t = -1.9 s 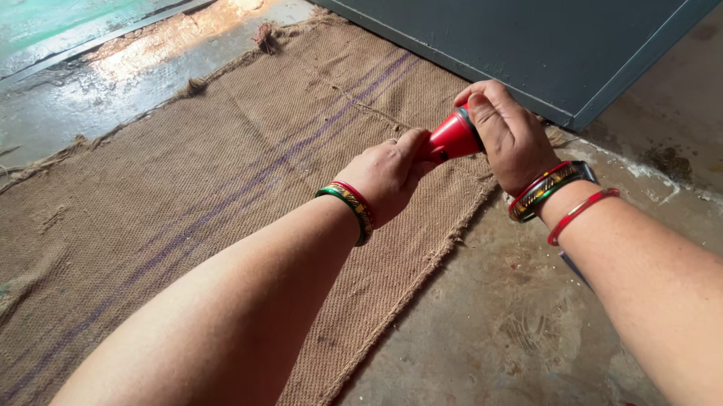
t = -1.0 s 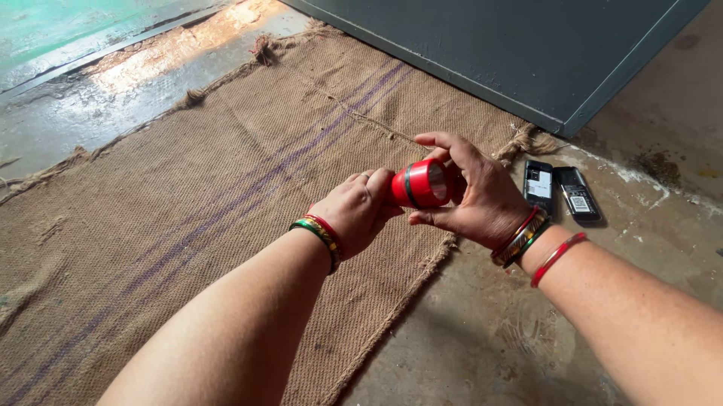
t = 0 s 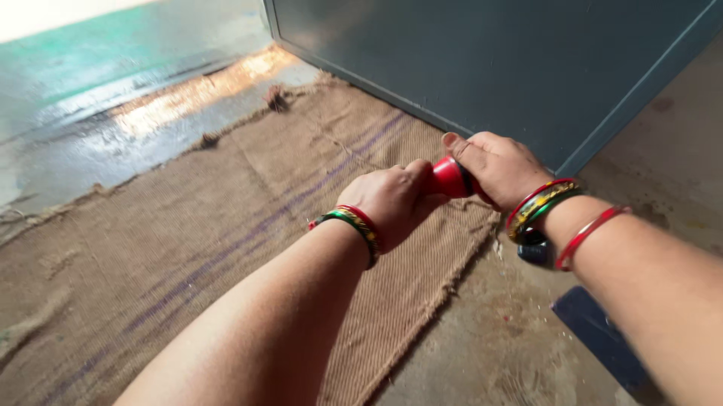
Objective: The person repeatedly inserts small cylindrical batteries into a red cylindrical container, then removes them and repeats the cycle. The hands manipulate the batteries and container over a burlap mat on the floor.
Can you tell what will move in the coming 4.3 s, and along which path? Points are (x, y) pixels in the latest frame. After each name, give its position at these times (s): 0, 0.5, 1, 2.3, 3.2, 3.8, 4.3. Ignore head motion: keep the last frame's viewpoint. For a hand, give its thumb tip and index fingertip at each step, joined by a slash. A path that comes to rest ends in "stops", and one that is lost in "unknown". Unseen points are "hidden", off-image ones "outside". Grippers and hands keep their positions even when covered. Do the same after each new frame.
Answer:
red flashlight body: (412, 189) (416, 195) (405, 185) (404, 185) (374, 180) (372, 174) (379, 184)
red flashlight head with reflector: (474, 175) (464, 171) (476, 154) (444, 153) (440, 139) (399, 155) (419, 165)
left hand: (444, 198)/(421, 183) (428, 210)/(428, 168) (455, 183)/(426, 169) (422, 197)/(408, 182) (397, 186)/(395, 165) (376, 195)/(390, 179) (388, 194)/(393, 176)
right hand: (449, 137)/(461, 168) (447, 143)/(459, 160) (462, 115)/(463, 163) (415, 161)/(444, 162) (417, 125)/(440, 157) (402, 190)/(383, 167) (408, 187)/(400, 142)

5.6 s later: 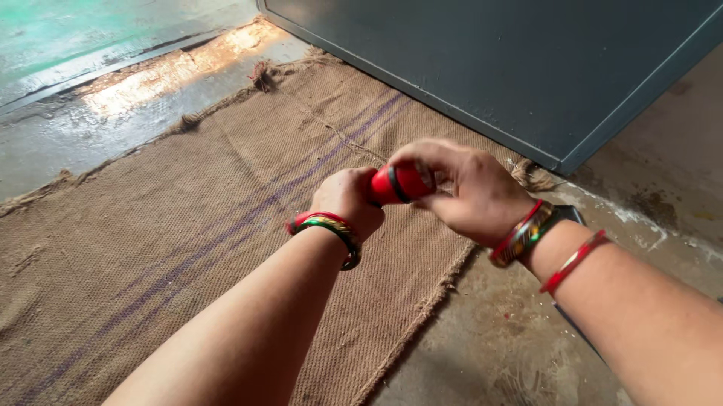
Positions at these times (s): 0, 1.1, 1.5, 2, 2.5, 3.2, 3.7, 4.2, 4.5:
red flashlight body: (367, 192) (389, 206) (382, 220) (345, 227) (374, 205) (397, 224) (368, 198) (392, 213) (394, 210)
red flashlight head with reflector: (417, 179) (433, 263) (444, 231) (403, 272) (416, 282) stops
blue AA battery: hidden hidden hidden hidden hidden (440, 224) (438, 270) (440, 237) (434, 241)
left hand: (372, 208)/(381, 185) (398, 226)/(390, 185) (393, 239)/(388, 211) (377, 246)/(374, 219) (396, 230)/(404, 220) (394, 238)/(404, 206) (387, 226)/(412, 214) (383, 227)/(386, 198) (390, 221)/(399, 186)
right hand: (413, 202)/(390, 166) (411, 250)/(412, 248) (438, 221)/(444, 214) (392, 288)/(400, 258) (445, 213)/(430, 221) (458, 223)/(446, 212) (440, 235)/(424, 240) (449, 230)/(436, 218) (443, 234)/(429, 225)

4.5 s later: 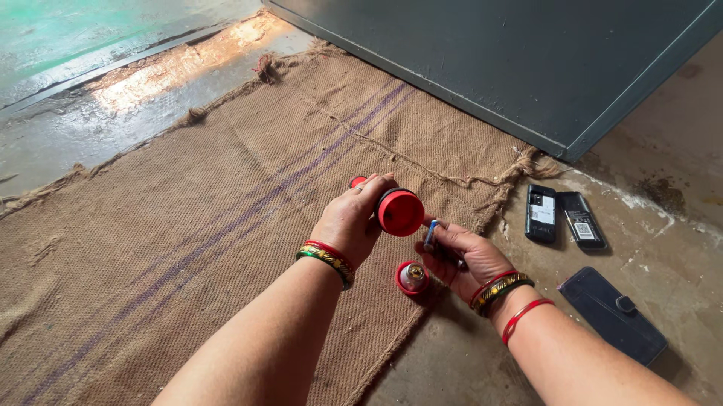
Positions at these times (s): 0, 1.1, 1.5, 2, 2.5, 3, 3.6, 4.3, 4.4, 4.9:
red flashlight body: (390, 206) (373, 187) (346, 178) (345, 197) (378, 207) (382, 211) (385, 215) (385, 220) (386, 220) (384, 208)
blue AA battery: (430, 235) (435, 267) (432, 243) (439, 219) (400, 182) (397, 206) (393, 210) hidden hidden hidden
blue AA battery: (452, 258) (446, 268) (446, 263) (435, 254) hidden hidden hidden hidden hidden (451, 200)
left hand: (387, 216)/(394, 182) (397, 227)/(421, 210) (365, 201)/(400, 182) (358, 213)/(377, 182) (378, 218)/(378, 188) (396, 223)/(388, 188) (395, 225)/(394, 192) (392, 229)/(391, 198) (392, 230)/(392, 198) (385, 215)/(381, 186)
right hand: (440, 228)/(425, 218) (438, 227)/(420, 235) (434, 232)/(427, 221) (426, 218)/(406, 220) (407, 187)/(397, 173) (397, 215)/(397, 199) (400, 216)/(396, 206) (402, 218)/(398, 212) (402, 221)/(395, 214) (444, 176)/(413, 181)

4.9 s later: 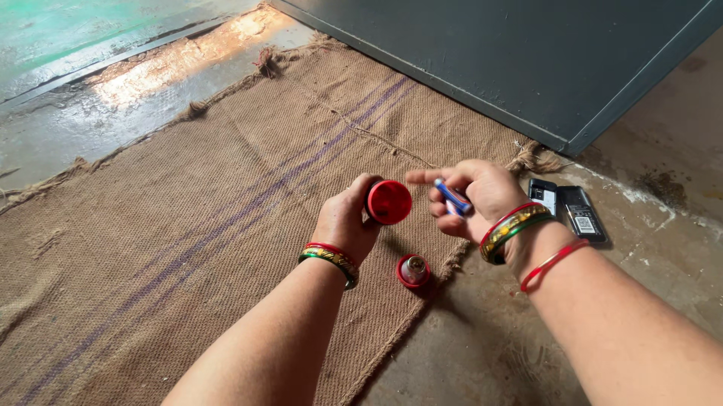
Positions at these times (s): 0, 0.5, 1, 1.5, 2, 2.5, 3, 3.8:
blue AA battery: (452, 195) (418, 190) (414, 185) (419, 191) (416, 180) (411, 191) (400, 183) (391, 209)
blue AA battery: (454, 210) (441, 189) (448, 210) (451, 218) (453, 211) (450, 217) hidden hidden
right hand: (446, 172)/(415, 177) (415, 205)/(408, 180) (428, 170)/(420, 166) (431, 172)/(410, 172) (423, 173)/(407, 164) (420, 178)/(397, 174) (403, 188)/(398, 173) (396, 217)/(398, 201)

